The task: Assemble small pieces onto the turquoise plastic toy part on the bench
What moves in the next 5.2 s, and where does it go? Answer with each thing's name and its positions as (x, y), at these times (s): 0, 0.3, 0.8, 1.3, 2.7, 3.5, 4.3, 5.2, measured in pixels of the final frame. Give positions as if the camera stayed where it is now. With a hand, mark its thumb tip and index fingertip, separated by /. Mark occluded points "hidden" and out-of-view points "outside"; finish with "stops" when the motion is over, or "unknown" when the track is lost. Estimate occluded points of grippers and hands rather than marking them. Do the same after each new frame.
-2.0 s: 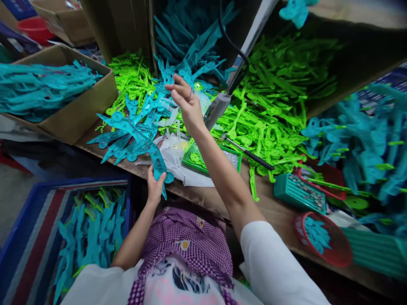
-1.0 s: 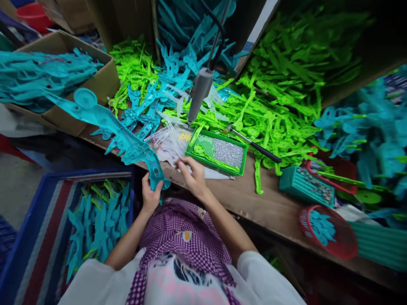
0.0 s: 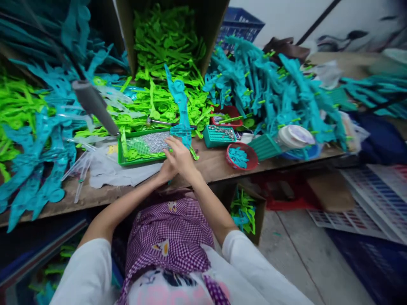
left hand: (183, 163)/(180, 157) (182, 164)/(179, 153) (184, 164)/(177, 148) (186, 164)/(172, 145) stops
right hand: (166, 153)/(162, 146) (224, 141)/(221, 139) (230, 135)/(227, 131) (226, 136)/(223, 136) (189, 154)/(186, 148) (189, 149)/(188, 149) (184, 153)/(181, 154) (184, 163)/(180, 151)

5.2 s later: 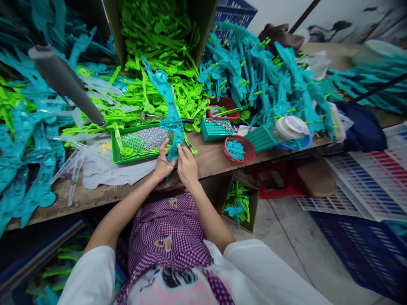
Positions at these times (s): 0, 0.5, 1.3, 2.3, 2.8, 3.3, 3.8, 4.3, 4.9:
turquoise bow-shaped plastic toy part: (173, 124) (175, 124) (200, 170) (151, 172) stops
left hand: (180, 157)/(167, 139) (180, 158)/(168, 141) (139, 218)/(117, 220) (115, 174)/(115, 169) (118, 167)/(123, 166) (108, 177)/(109, 176) (87, 158)/(84, 150) (166, 182)/(162, 169) (148, 186)/(140, 180)
right hand: (181, 157)/(177, 145) (187, 134)/(189, 127) (208, 172)/(207, 171) (165, 174)/(162, 165) (167, 173)/(164, 162) (164, 170)/(163, 162) (182, 160)/(178, 152) (167, 190)/(161, 163) (166, 163)/(167, 169)

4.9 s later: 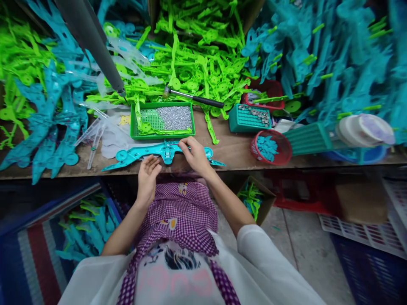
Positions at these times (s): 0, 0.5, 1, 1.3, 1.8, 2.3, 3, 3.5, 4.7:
turquoise bow-shaped plastic toy part: (167, 152) (169, 156) (169, 156) (169, 156) (168, 157) (167, 158) (165, 160) (166, 160) (167, 154)
left hand: (161, 166)/(153, 159) (157, 155)/(156, 160) (157, 157)/(160, 158) (159, 158)/(163, 158) (158, 157)/(158, 159) (157, 156)/(155, 160) (158, 161)/(158, 154) (160, 162)/(157, 149) (154, 157)/(155, 152)
right hand: (184, 147)/(183, 153) (180, 153)/(180, 156) (178, 158)/(180, 163) (176, 159)/(179, 162) (175, 160)/(177, 165) (177, 158)/(179, 164) (172, 159)/(175, 164) (171, 159)/(174, 163) (175, 152)/(173, 153)

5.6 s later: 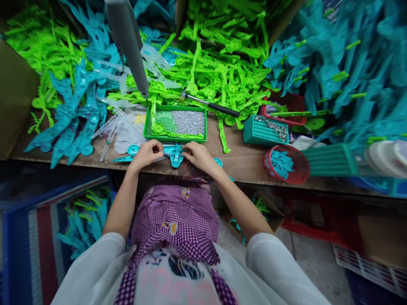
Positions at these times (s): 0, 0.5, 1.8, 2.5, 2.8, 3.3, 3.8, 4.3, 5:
left hand: (163, 153)/(161, 153) (162, 154)/(159, 154) (131, 144)/(128, 144) (129, 138)/(125, 139) (92, 136)/(88, 136) (96, 145)/(93, 144) (96, 146)/(95, 148) (102, 147)/(101, 148) (104, 156)/(105, 154)
right hand: (184, 154)/(182, 151) (184, 158)/(179, 159) (197, 166)/(198, 163) (189, 145)/(190, 143) (191, 157)/(191, 150) (173, 174)/(178, 173) (193, 135)/(197, 133) (227, 151)/(223, 142) (180, 157)/(179, 147)

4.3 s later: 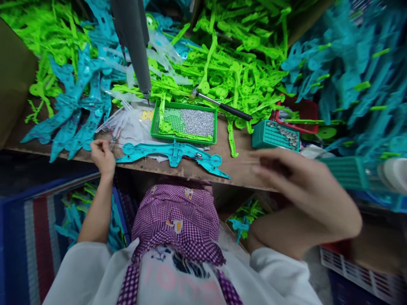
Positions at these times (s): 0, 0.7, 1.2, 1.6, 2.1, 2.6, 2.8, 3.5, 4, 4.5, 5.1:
translucent white plastic blade piece: hidden hidden hidden hidden hidden hidden (126, 67) (99, 102) (115, 143) (114, 135) hidden
left hand: (105, 143)/(104, 144) (108, 154)/(109, 151) (111, 141)/(120, 137) (105, 137)/(116, 133) (81, 91)/(73, 80) (111, 76)/(108, 61) (128, 76)/(125, 64) (99, 122)/(91, 115) (116, 157)/(109, 151) (118, 138)/(113, 131) (48, 103)/(43, 100)
right hand: (247, 160)/(240, 150) (187, 158)/(186, 148) (192, 159)/(192, 149) (196, 160)/(196, 150) (196, 160)/(196, 150) (196, 160)/(196, 150) (197, 160)/(196, 150) (186, 139)/(182, 137) (154, 144)/(157, 148) (172, 145)/(175, 141) (164, 156)/(162, 154)

